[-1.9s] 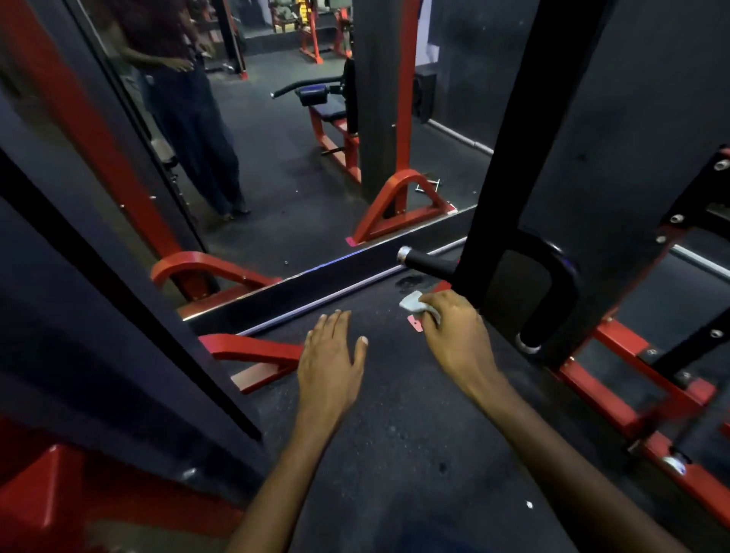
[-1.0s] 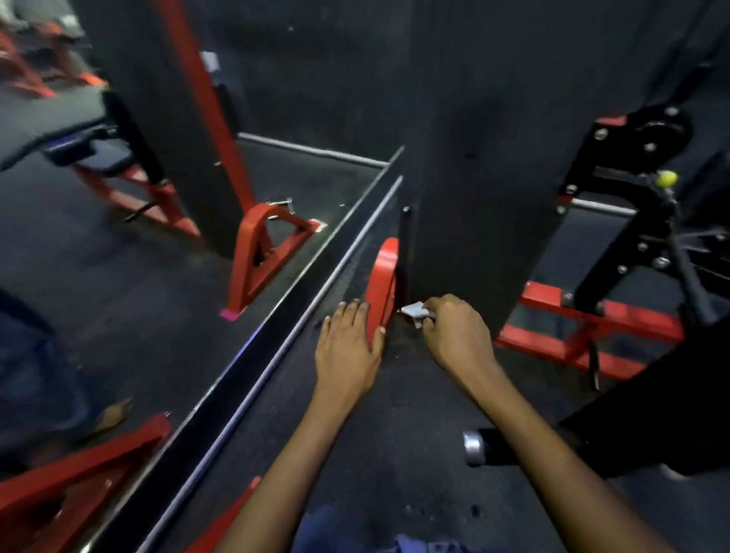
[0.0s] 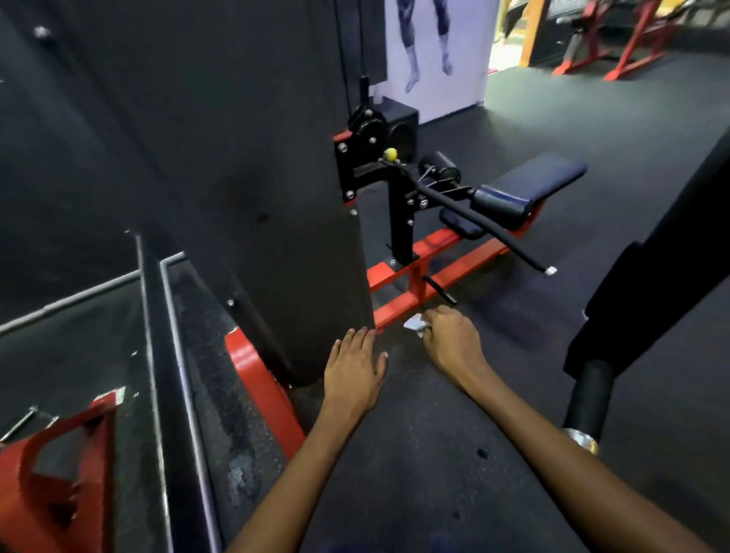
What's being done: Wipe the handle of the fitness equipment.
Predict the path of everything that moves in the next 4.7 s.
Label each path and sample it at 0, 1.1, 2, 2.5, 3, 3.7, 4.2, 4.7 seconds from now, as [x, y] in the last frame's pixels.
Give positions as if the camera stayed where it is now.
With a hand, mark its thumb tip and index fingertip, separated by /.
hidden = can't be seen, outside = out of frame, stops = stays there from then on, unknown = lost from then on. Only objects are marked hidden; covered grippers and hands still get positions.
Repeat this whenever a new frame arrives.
small white wipe: [416, 324] [583, 412] [621, 396] [607, 405] [616, 387] [595, 375] [580, 366] [557, 437]
left hand: [381, 347]/[369, 320] [658, 289]/[702, 217] [674, 279]/outside [710, 266]/outside [702, 270]/outside [685, 266]/[714, 195] stops
right hand: [425, 326]/[424, 318] [576, 443]/[580, 415] [626, 407]/[614, 389] [594, 399]/[576, 382] [602, 395]/[597, 384] [564, 397]/[563, 390] [582, 384]/[574, 365] [589, 433]/[552, 411]

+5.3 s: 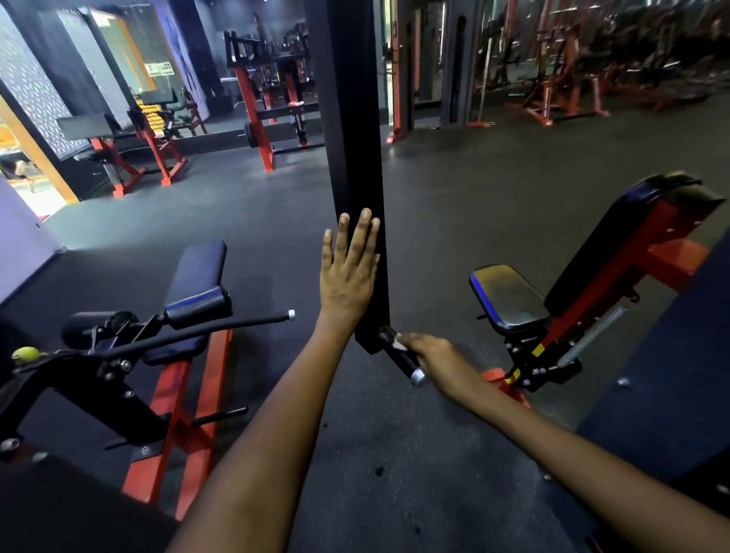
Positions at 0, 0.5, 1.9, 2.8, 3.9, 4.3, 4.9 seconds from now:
small white wipe: [399, 341] [473, 305] [469, 200] [335, 185] [256, 280] [251, 296] [256, 312]
long black pulldown bar: [100, 355] [100, 355] [100, 355] [100, 355] [100, 355] [100, 355] [154, 294]
left hand: [371, 252]/[366, 215] [422, 314]/[410, 276] [451, 207]/[436, 202] [336, 194]/[323, 192] [297, 287]/[286, 297] [286, 310]/[277, 317] [288, 314]/[282, 326]
right hand: [407, 356]/[399, 355] [488, 312]/[479, 312] [474, 195]/[476, 198] [336, 182]/[337, 185] [258, 277]/[257, 282] [252, 293]/[247, 299] [257, 307]/[257, 315]

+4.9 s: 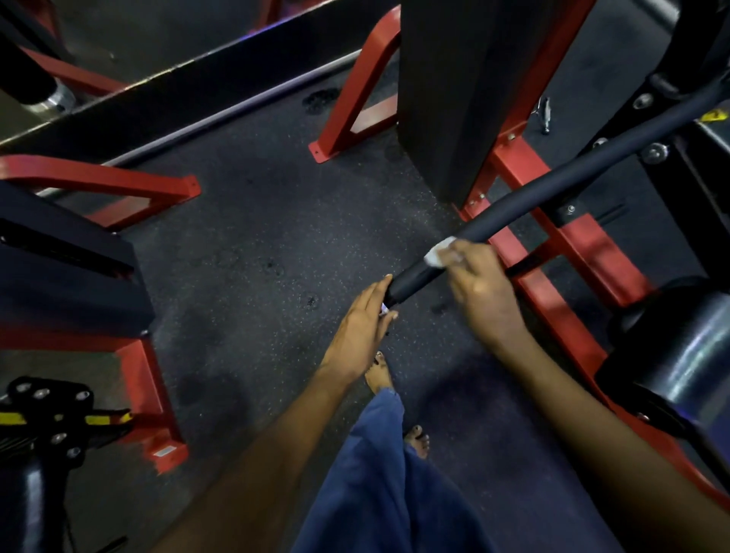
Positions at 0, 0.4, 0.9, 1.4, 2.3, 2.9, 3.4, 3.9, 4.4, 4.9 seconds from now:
small white wipe: [440, 252] [470, 240] [398, 278] [449, 238] [500, 202] [560, 166] [513, 203] [492, 219] [570, 162] [563, 173]
long black pulldown bar: [709, 97] [701, 102] [718, 100] outside outside outside outside outside outside outside
left hand: [392, 310]/[386, 273] [391, 312]/[386, 275] [391, 317]/[387, 279] [394, 314]/[382, 271] [455, 280]/[455, 231] [456, 274]/[452, 226] [450, 273]/[450, 225] [450, 273]/[454, 226] [456, 274]/[463, 226] [448, 273]/[452, 226]
right hand: [444, 263]/[436, 253] [457, 256]/[454, 247] [421, 284]/[415, 273] [462, 246]/[450, 228] [512, 236]/[496, 207] [561, 187]/[550, 174] [533, 229]/[522, 198] [531, 213]/[512, 203] [579, 169]/[567, 164] [562, 199]/[551, 172]

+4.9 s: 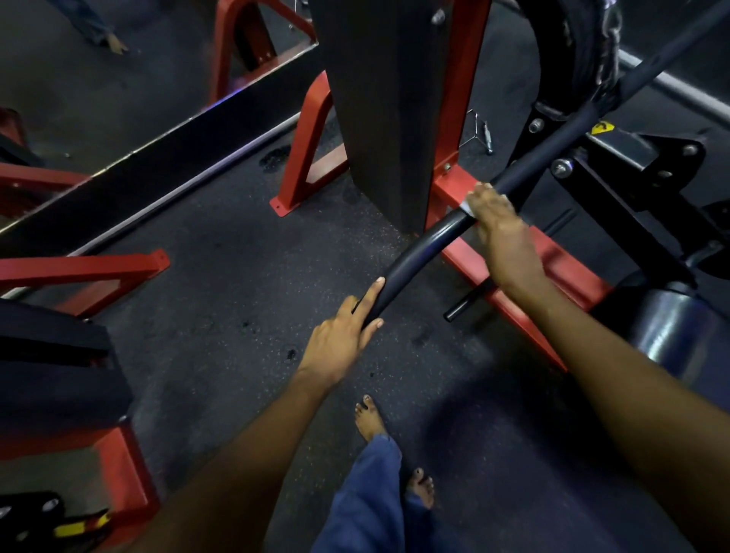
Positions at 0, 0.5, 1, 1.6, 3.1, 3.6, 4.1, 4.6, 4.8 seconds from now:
small white wipe: [469, 206] [463, 213] [474, 215] [535, 148] [509, 201] [488, 200] [503, 179] [577, 118] [542, 149]
long black pulldown bar: [601, 105] [615, 103] [623, 86] [621, 79] [618, 80] [620, 80] [629, 71] [613, 85] [612, 91]
left hand: [379, 320]/[371, 275] [404, 290]/[394, 243] [455, 245]/[459, 197] [457, 242]/[458, 195] [455, 242]/[455, 194] [456, 245]/[457, 196] [458, 243]/[456, 195] [532, 186]/[530, 138] [528, 186]/[534, 138]
right hand: [473, 231]/[459, 207] [479, 229]/[464, 209] [504, 227]/[480, 208] [554, 167]/[539, 153] [514, 199]/[509, 191] [503, 215]/[491, 194] [521, 193]/[502, 182] [586, 150]/[571, 122] [574, 167]/[551, 148]

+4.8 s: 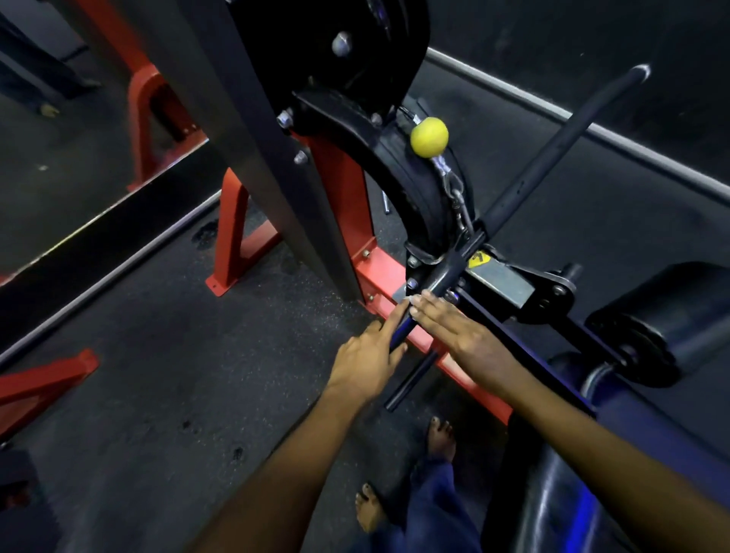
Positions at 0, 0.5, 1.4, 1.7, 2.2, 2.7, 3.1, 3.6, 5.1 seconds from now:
small white wipe: [414, 301] [467, 257] [401, 295] [432, 280] [489, 205] [513, 183] [522, 178] [493, 205] [509, 202]
long black pulldown bar: [470, 243] [473, 237] [469, 246] [471, 245] [473, 248] [474, 247] [489, 237] [484, 232] [488, 230]
left hand: [405, 341]/[404, 292] [406, 338]/[405, 289] [406, 341]/[401, 294] [406, 341]/[399, 296] [452, 283]/[447, 242] [448, 295]/[442, 248] [477, 274]/[468, 236] [475, 203]/[463, 165] [464, 205]/[454, 164]
right hand: [447, 320]/[424, 299] [465, 261]/[456, 253] [426, 297]/[417, 286] [441, 299]/[436, 288] [502, 225]/[487, 215] [538, 186]/[516, 185] [549, 190]/[522, 178] [527, 209]/[500, 205] [542, 209]/[516, 195]

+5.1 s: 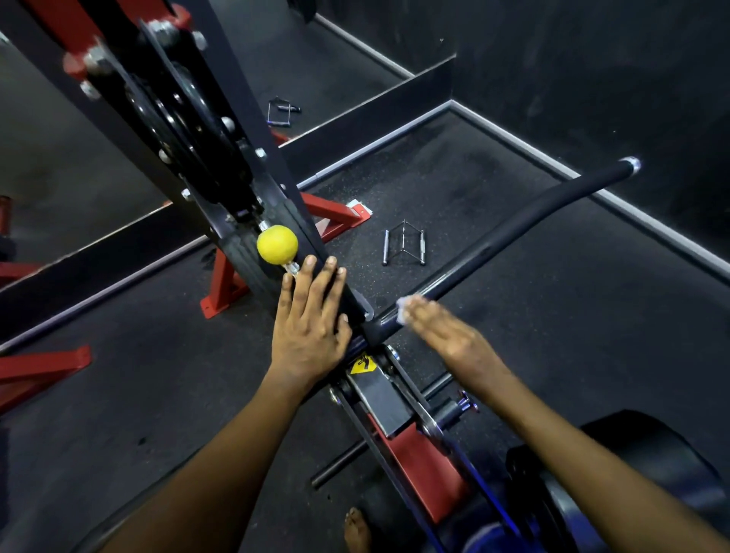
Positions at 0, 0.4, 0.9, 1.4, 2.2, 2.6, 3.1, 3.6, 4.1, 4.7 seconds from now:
small white wipe: [405, 308] [427, 280] [406, 296] [411, 297] [471, 248] [475, 245] [514, 214] [555, 193] [548, 202] [531, 204]
long black pulldown bar: [359, 341] [360, 343] [361, 341] [363, 342] [377, 332] [377, 333] [371, 336] [373, 332] stops
left hand: [337, 308]/[332, 264] [338, 311]/[333, 266] [340, 309]/[334, 263] [341, 310]/[336, 265] [450, 294]/[460, 252] [451, 293]/[456, 250] [453, 291]/[455, 250] [503, 259]/[509, 215] [508, 257]/[510, 217] [506, 256]/[496, 229]
right hand: [442, 323]/[414, 303] [437, 298]/[424, 282] [430, 311]/[419, 300] [440, 316]/[419, 297] [499, 263]/[478, 249] [506, 256]/[481, 245] [540, 225]/[524, 209] [571, 216]/[560, 185] [558, 235]/[541, 207] [560, 224]/[544, 206]

